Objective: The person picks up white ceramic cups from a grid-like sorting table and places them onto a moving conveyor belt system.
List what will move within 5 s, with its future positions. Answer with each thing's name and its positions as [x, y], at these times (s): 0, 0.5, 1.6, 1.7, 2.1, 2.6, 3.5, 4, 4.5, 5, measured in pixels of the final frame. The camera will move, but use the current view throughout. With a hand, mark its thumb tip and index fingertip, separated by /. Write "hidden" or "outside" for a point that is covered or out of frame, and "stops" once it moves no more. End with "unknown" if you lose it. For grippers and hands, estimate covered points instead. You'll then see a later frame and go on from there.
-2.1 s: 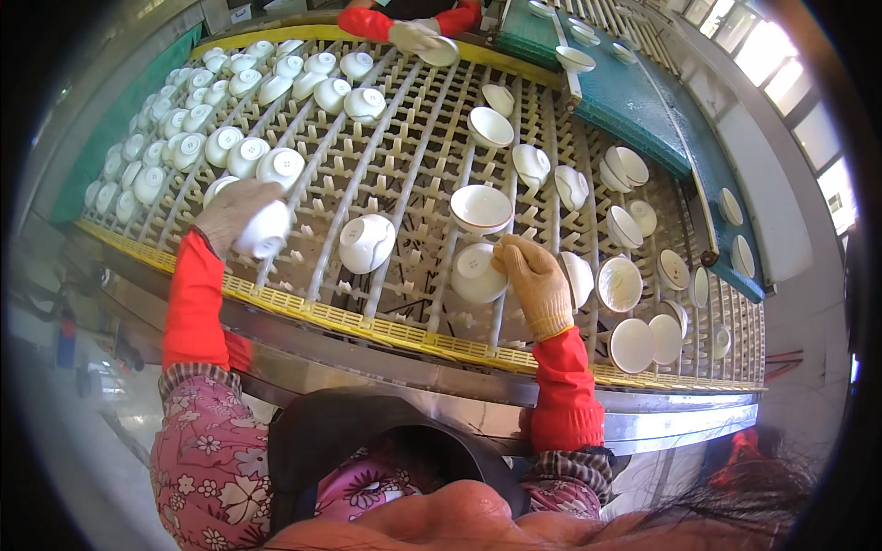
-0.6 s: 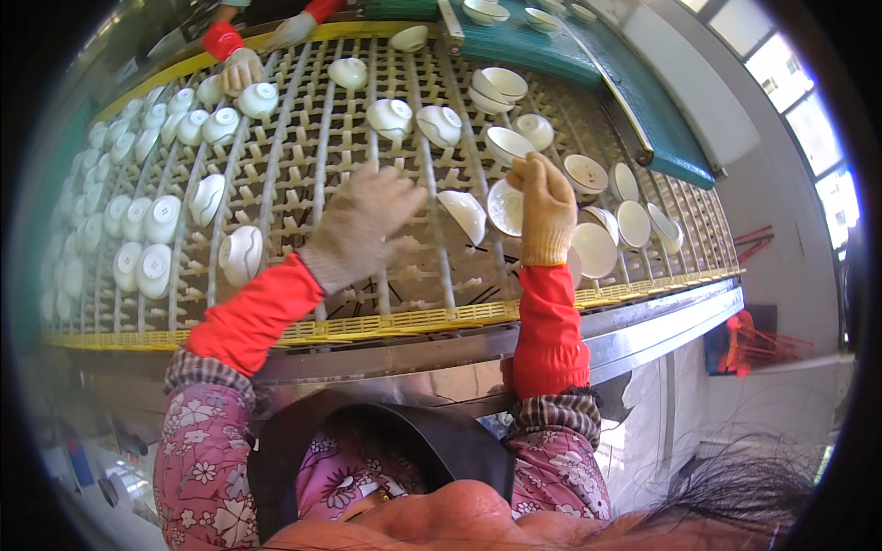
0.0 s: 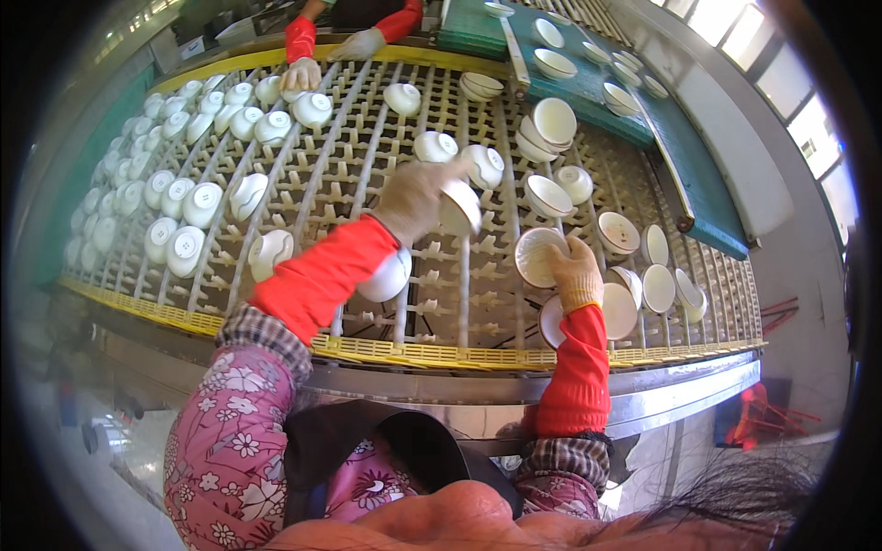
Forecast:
white ceramic cup: [459, 207] [281, 166] stops
white ceramic cup: [540, 256] [536, 251] [429, 244] [433, 242] [456, 229] [463, 241] [529, 231] [531, 258] [527, 232] [513, 240]
left hand: [445, 204]/[461, 186] [303, 226]/[302, 224] [452, 247]/[447, 249] [455, 244]/[450, 246] [466, 242]/[465, 243] [470, 255]/[468, 247] [486, 252]/[483, 216] [530, 271]/[540, 233] [492, 219]/[485, 206] [497, 225]/[491, 233]
right hand: [547, 262]/[555, 262] [554, 258]/[553, 259] [440, 254]/[448, 232] [444, 248]/[449, 229] [448, 264]/[463, 225] [468, 252]/[471, 241] [469, 249]/[472, 240] [467, 291]/[460, 257] [480, 307]/[485, 295] [527, 256]/[548, 211]

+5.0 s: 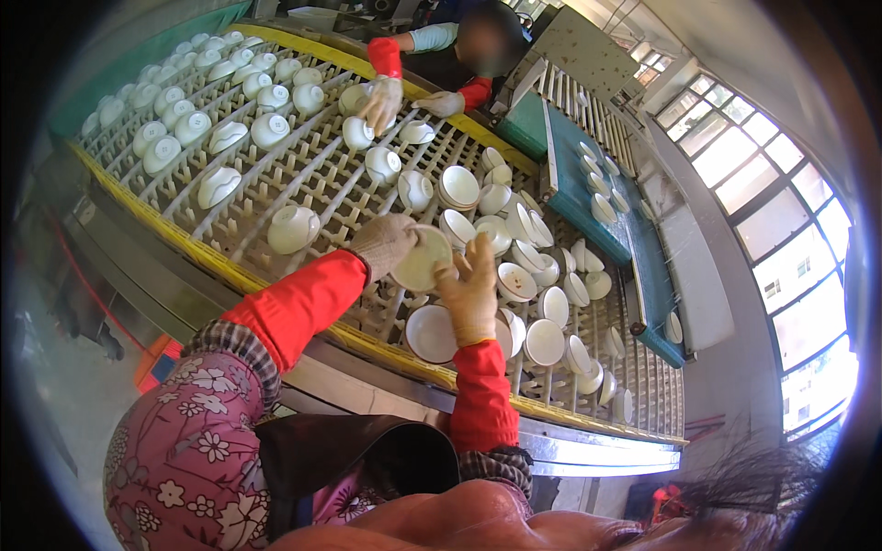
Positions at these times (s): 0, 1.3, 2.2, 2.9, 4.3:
white ceramic cup: [422, 258] [443, 277] [445, 244] hidden [251, 185]
white ceramic cup: [433, 333] [433, 333] [433, 333] [433, 333] [479, 318]
left hand: [419, 252]/[414, 260] [442, 292]/[465, 277] [438, 249]/[446, 239] [202, 190]/[207, 174] [204, 179]/[198, 174]
right hand: [436, 286]/[470, 254] [470, 302]/[471, 294] [454, 338]/[456, 321] [585, 404]/[587, 395] [473, 339]/[480, 321]

